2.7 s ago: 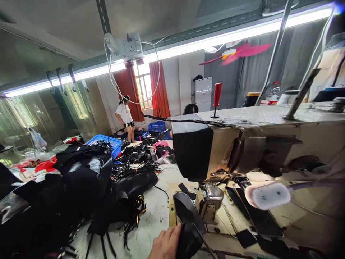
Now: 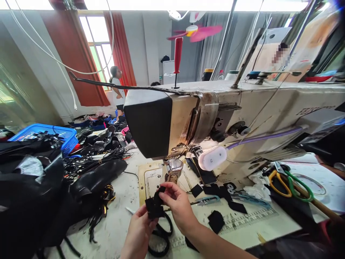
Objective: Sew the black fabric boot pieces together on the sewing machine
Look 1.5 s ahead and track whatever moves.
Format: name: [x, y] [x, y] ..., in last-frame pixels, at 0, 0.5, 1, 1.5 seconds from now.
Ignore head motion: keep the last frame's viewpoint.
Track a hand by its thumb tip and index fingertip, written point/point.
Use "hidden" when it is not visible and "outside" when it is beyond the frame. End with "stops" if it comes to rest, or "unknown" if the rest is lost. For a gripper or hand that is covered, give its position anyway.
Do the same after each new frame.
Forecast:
small black fabric patch: [153, 209] [164, 215] [180, 221] [199, 188]
pair of small black fabric patches: [160, 195] [171, 201] [193, 221] hidden
small black fabric patch: [197, 191] [197, 191] [197, 191] [212, 190]
left hand: [154, 210]/[152, 203] [164, 215]/[162, 206] [188, 217]/[183, 220] [202, 190]/[199, 188]
right hand: [160, 193]/[160, 187] [170, 202]/[167, 195] [208, 200]/[203, 200] [230, 198]/[222, 196]

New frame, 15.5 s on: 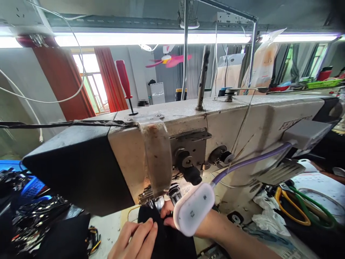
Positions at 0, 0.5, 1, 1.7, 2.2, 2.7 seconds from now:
black fabric boot upper: hidden [158, 235] [157, 234] [160, 242] stops
thin black cord: hidden hidden hidden outside [134, 222] [138, 211]

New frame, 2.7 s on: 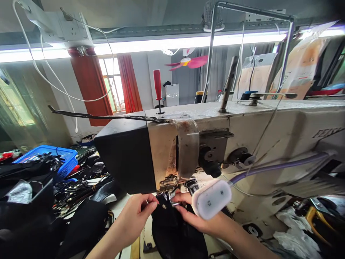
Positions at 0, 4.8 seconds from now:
thin black cord: [155, 200] [135, 217]
left hand: [157, 201]/[158, 209] outside
right hand: [180, 209]/[171, 205] [177, 214]/[174, 212]

